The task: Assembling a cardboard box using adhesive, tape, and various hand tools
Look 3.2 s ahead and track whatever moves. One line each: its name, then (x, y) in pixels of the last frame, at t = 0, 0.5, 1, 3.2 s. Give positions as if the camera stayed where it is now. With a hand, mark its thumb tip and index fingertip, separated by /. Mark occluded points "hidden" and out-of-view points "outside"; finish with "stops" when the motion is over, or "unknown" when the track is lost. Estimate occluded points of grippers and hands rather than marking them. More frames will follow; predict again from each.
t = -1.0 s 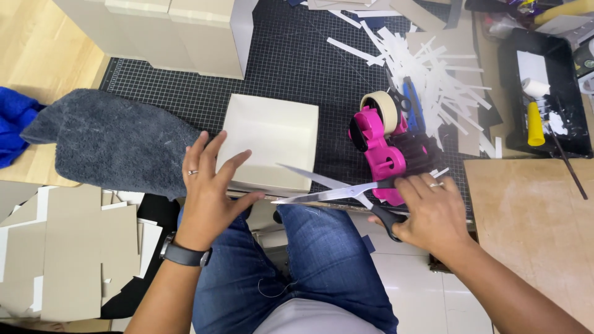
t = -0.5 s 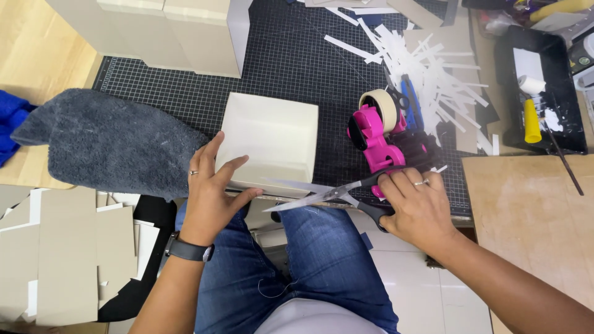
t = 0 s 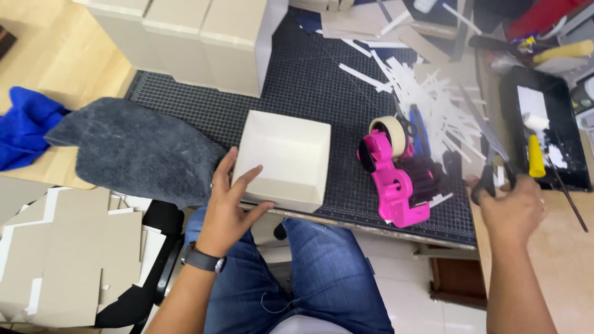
black-handled scissors: (491, 144) (453, 143) (445, 147) hidden
open cardboard box with white interior: (282, 161) (282, 163) (281, 164) outside
left hand: (271, 204)/(260, 169) (246, 221)/(233, 194) (167, 241)/(181, 248) (220, 242)/(226, 234)
right hand: (481, 189)/(505, 191) (456, 159)/(474, 148) (326, 196)/(320, 194) outside

